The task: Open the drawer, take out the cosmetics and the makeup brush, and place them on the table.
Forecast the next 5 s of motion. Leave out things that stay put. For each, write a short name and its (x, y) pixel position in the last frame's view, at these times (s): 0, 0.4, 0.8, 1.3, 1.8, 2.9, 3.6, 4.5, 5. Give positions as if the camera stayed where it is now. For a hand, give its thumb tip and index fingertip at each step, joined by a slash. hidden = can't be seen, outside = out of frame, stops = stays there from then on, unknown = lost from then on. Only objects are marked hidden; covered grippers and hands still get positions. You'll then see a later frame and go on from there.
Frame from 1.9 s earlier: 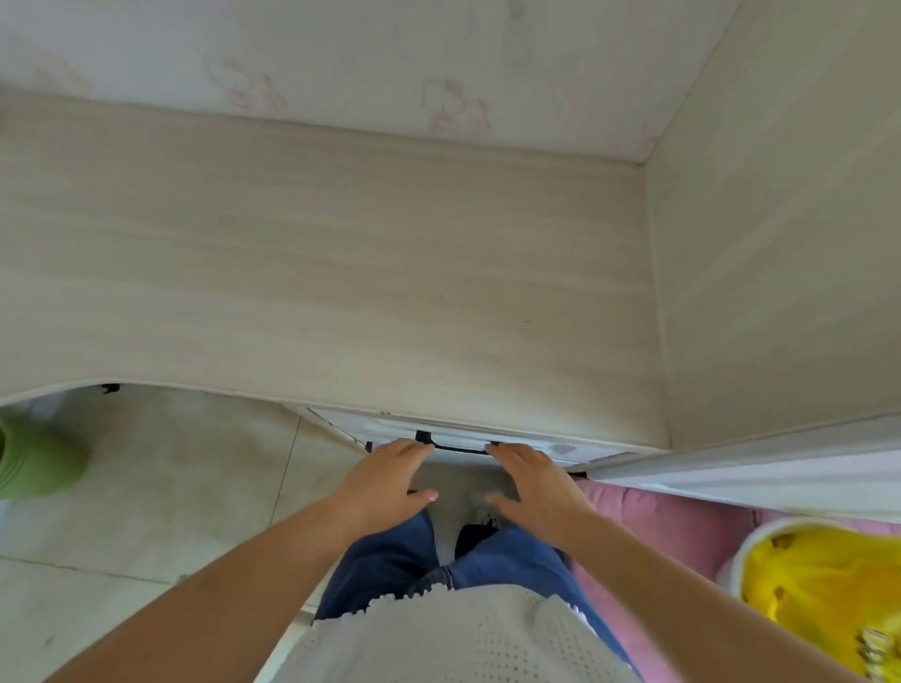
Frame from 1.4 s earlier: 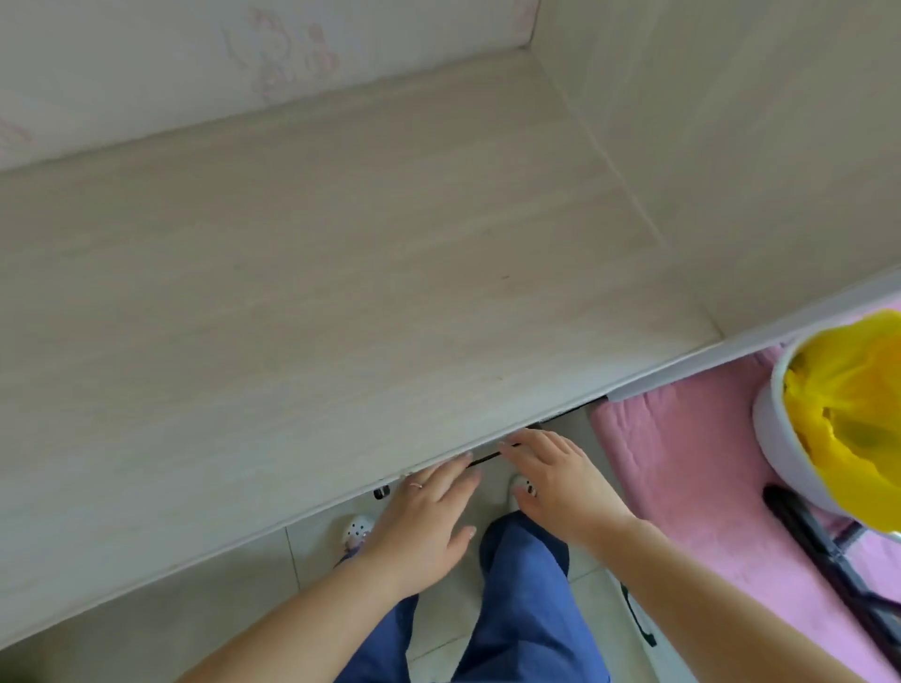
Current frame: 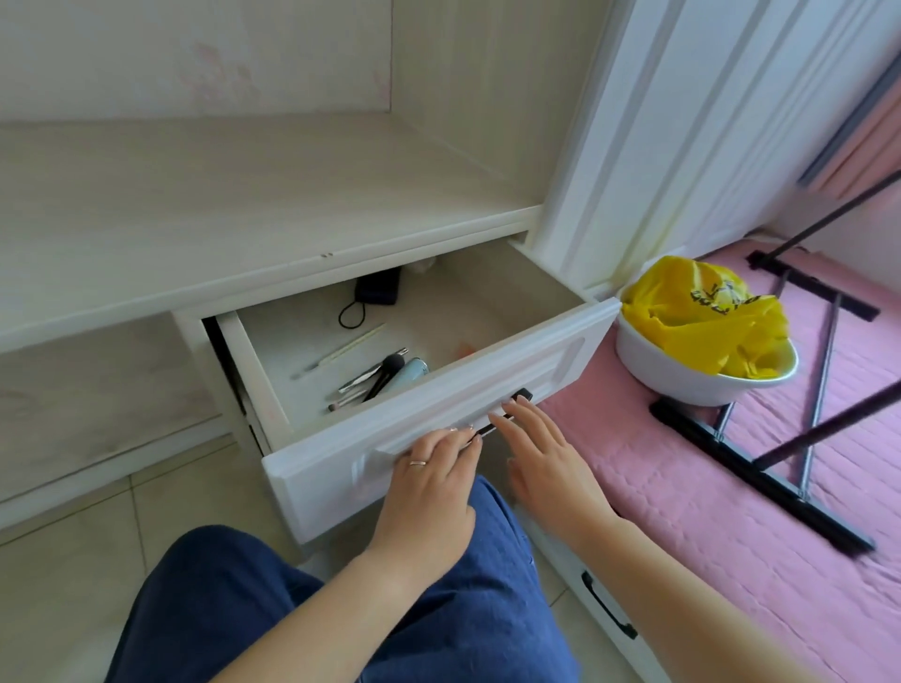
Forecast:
white drawer with black handle: (422, 373) (431, 363) (427, 373) (443, 401) (449, 416) (457, 416) stops
light blue cosmetic bottle: (405, 377) (405, 377) (405, 377) (405, 377) (405, 377) (439, 449) (254, 242) outside outside
coral pink lip gloss: (466, 349) (466, 349) (466, 349) (466, 349) (466, 349) (520, 405) (353, 229) outside outside
left hand: (457, 509)/(475, 447) (476, 446)/(494, 404) (427, 412)/(401, 412) (469, 471)/(429, 460) (488, 477)/(450, 478) (448, 452)/(427, 439) (250, 226)/(241, 207) outside outside
right hand: (515, 467)/(495, 414) (498, 417)/(501, 373) (460, 407)/(460, 359) (495, 455)/(498, 407) (517, 462)/(509, 426) (531, 413)/(537, 415) (349, 232)/(338, 209) outside outside

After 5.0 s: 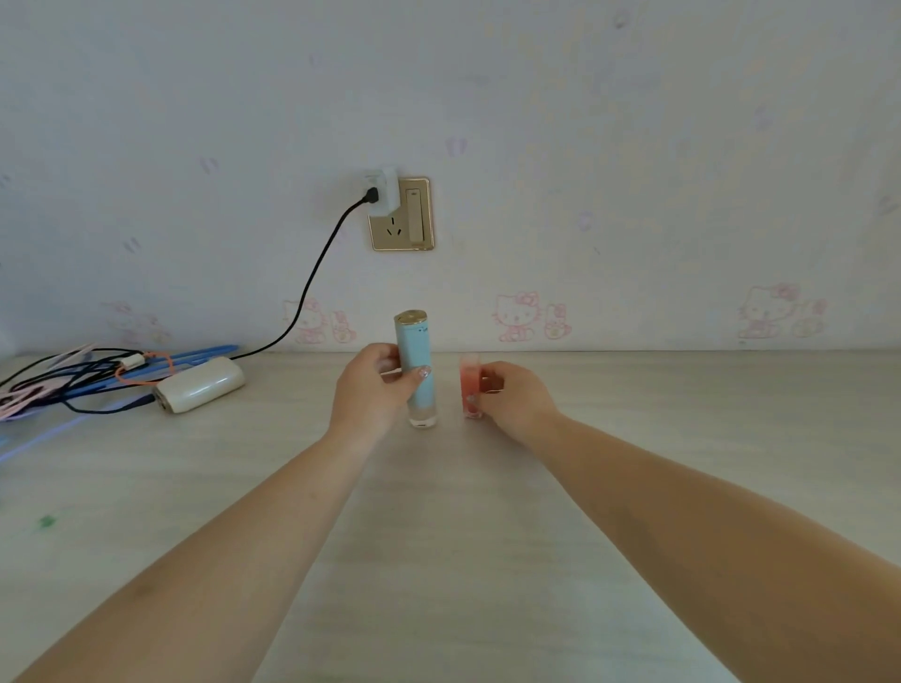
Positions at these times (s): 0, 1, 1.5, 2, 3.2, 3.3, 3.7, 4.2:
slim gold eyebrow pencil: hidden hidden hidden hidden outside hidden outside (610, 497)
silver mascara tube: hidden hidden hidden hidden hidden hidden outside (729, 487)
left hand: (426, 368)/(409, 355) (670, 497)/(693, 480) unknown
right hand: (472, 400)/(470, 375) (809, 535)/(808, 458) unknown

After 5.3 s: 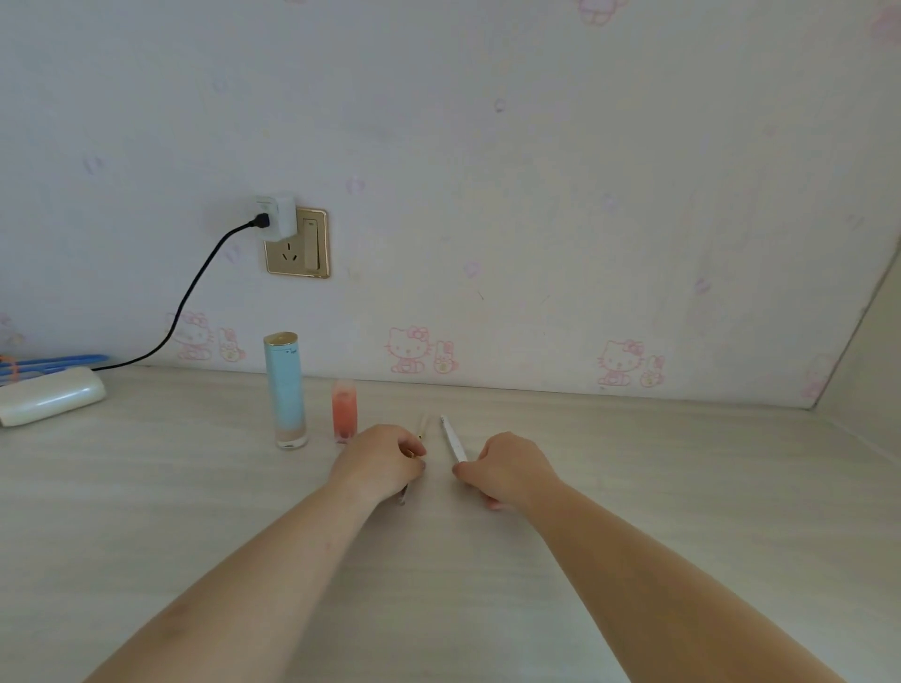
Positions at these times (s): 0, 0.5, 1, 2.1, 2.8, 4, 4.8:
black powder brush: outside outside outside outside outside outside (539, 461)
thin eyeshadow brush: outside outside outside outside outside outside (580, 466)
left hand: (420, 460)/(425, 449) (423, 457)/(418, 435) (514, 467)/(511, 436) outside outside outside (547, 477)/(544, 447)
right hand: (464, 469)/(482, 479) (452, 457)/(479, 474) (570, 498)/(571, 463) outside outside outside (589, 506)/(575, 497)

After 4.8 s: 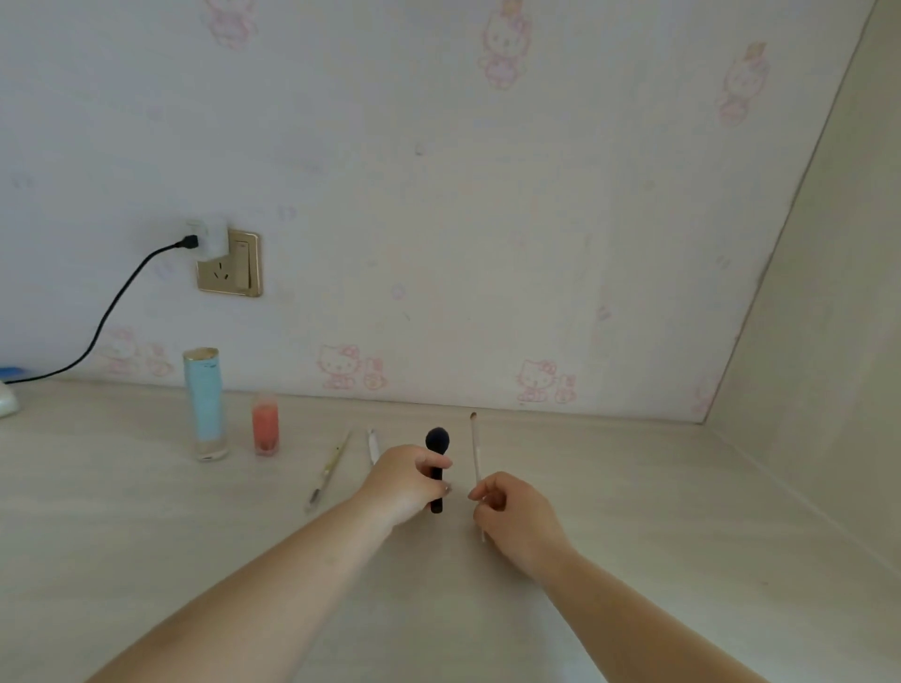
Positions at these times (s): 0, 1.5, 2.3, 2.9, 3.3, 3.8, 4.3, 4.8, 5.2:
black powder brush: (436, 468) (434, 449) (433, 461) stops
left hand: (449, 483)/(451, 457) (476, 495)/(461, 458) outside unknown
right hand: (483, 508)/(470, 500) (489, 486)/(489, 480) outside unknown

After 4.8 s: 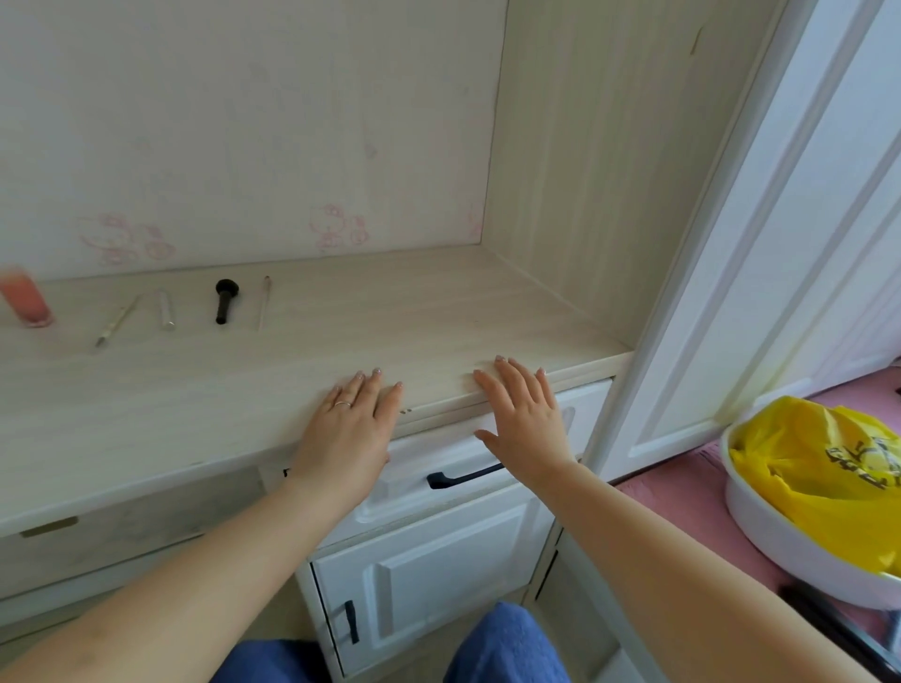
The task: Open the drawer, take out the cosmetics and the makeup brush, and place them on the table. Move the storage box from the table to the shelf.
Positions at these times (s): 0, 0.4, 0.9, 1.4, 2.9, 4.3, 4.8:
left hand: (388, 439)/(396, 370) (378, 432)/(395, 372) (370, 424)/(343, 334) (187, 375)/(172, 328) unknown
right hand: (479, 429)/(482, 367) (477, 428)/(482, 368) (416, 424)/(416, 354) (249, 356)/(249, 311) unknown

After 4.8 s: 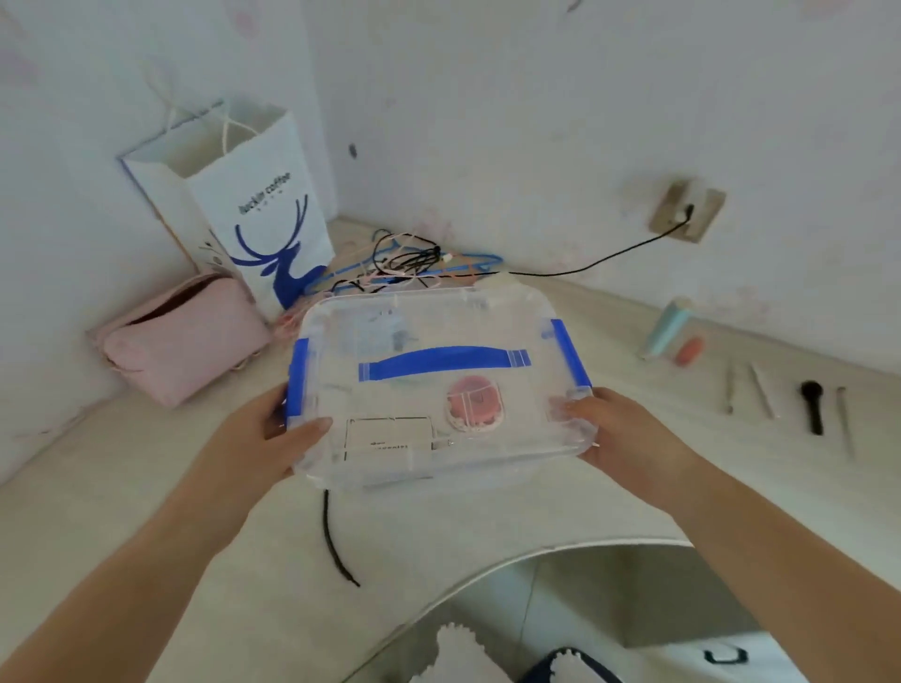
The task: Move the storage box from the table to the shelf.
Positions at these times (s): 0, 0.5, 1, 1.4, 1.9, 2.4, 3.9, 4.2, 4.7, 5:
clear storage box with blue latches: (442, 413) outside outside outside outside outside outside stops
clear lid with blue handle: (439, 369) outside outside outside outside outside outside outside outside outside
left hand: (325, 419)/(326, 377) (806, 457)/(806, 420) outside outside outside outside outside outside outside outside
right hand: (559, 402)/(546, 397) outside outside outside outside outside outside outside outside outside

